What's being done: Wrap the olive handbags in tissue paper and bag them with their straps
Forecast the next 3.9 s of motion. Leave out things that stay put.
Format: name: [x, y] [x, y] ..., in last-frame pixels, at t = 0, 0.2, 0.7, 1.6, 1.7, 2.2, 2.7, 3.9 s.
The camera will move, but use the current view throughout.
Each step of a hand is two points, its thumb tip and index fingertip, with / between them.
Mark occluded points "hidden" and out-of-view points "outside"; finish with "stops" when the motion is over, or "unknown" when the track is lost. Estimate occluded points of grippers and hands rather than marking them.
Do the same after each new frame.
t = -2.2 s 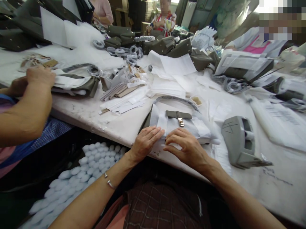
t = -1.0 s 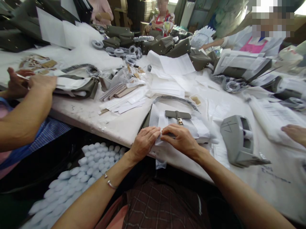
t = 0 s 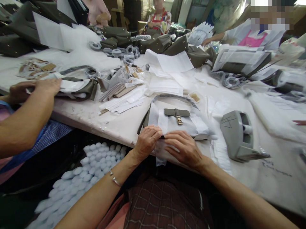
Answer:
narrow white wrapping strip: [161, 158] [161, 158] [162, 150] [160, 125] [160, 123] [160, 119] [161, 122] [173, 122]
left hand: [160, 135]/[164, 134] [159, 135]/[165, 133] [160, 134]/[165, 133] [161, 131]/[161, 133] [160, 130]/[160, 133] [161, 129]/[163, 129] [165, 139]/[167, 131] [167, 138]/[170, 131]
right hand: [167, 148]/[164, 144] [165, 168]/[158, 158] [167, 158]/[158, 158] [162, 122]/[162, 127] [161, 122]/[162, 126] [162, 123]/[163, 126] [162, 121]/[163, 121] [272, 140]/[267, 145]

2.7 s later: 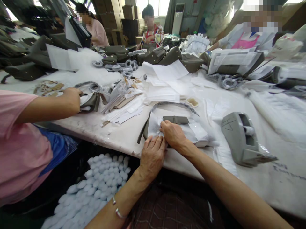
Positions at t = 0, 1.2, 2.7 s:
narrow white wrapping strip: [158, 131] [168, 130] [151, 131]
right hand: [161, 129]/[162, 129] [273, 141]/[270, 146] [161, 133]/[161, 128]

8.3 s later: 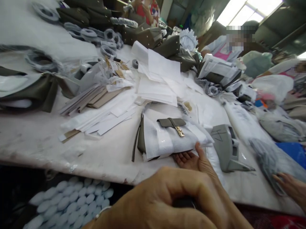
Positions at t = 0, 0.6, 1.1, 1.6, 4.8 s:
olive handbag wrapped in tissue: [172, 137] [170, 143] [183, 160] [178, 158] [178, 158]
left hand: [201, 212]/[189, 223] [141, 135]/[137, 128] [153, 145]/[142, 126] [136, 135]/[135, 129] [135, 138]/[137, 134]
right hand: [194, 143]/[186, 145] [185, 151]/[187, 149] [192, 174]/[192, 164] [230, 165]/[219, 163] unknown

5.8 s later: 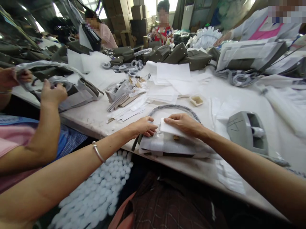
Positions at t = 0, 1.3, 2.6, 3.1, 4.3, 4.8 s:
folded white foam sheet: [182, 131] [183, 137] [174, 136] [171, 137] [175, 140] [173, 141]
left hand: [159, 129]/[155, 121] [151, 132]/[154, 119] [148, 131]/[151, 126] [193, 131]/[191, 129] [183, 128]/[186, 130] [186, 130]/[188, 128]
right hand: [164, 120]/[167, 127] [163, 127]/[161, 127] [175, 120]/[172, 119] [204, 125]/[202, 126] [194, 129]/[200, 132] [194, 132]/[201, 137]

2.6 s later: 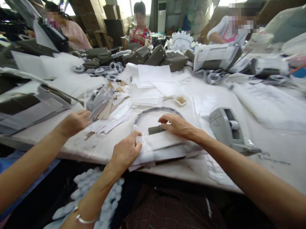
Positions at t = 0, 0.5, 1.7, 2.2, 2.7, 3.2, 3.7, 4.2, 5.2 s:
left hand: [137, 141]/[140, 134] [183, 133]/[180, 130] [173, 131]/[176, 133] [175, 132]/[177, 130] [173, 130]/[175, 125] [177, 137]/[174, 128] [160, 160]/[153, 136] [162, 161]/[156, 137] [162, 170]/[154, 141]
right hand: [164, 124]/[161, 123] [192, 126]/[190, 127] [183, 131]/[189, 132] [184, 135]/[191, 138] [191, 139]/[186, 137] [189, 138]/[186, 138] [184, 139]/[184, 133] [185, 130]/[183, 126] [167, 167]/[163, 141]

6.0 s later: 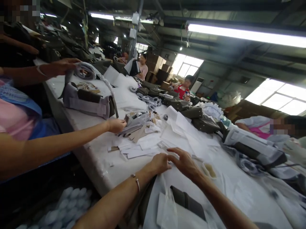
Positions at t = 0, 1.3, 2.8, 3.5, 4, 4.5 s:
olive handbag wrapped in tissue: [179, 207] [177, 182] [186, 227] [185, 225] [184, 227] [185, 227]
left hand: [170, 167]/[170, 165] [174, 165]/[172, 163] [178, 158]/[177, 162] [179, 159]/[177, 156] [179, 162]/[175, 145] [180, 165]/[176, 148]
right hand: [169, 156]/[166, 151] [160, 120]/[159, 121] [186, 169]/[186, 168] [177, 154]/[177, 157] [176, 158]/[175, 161] [177, 159]/[174, 160]

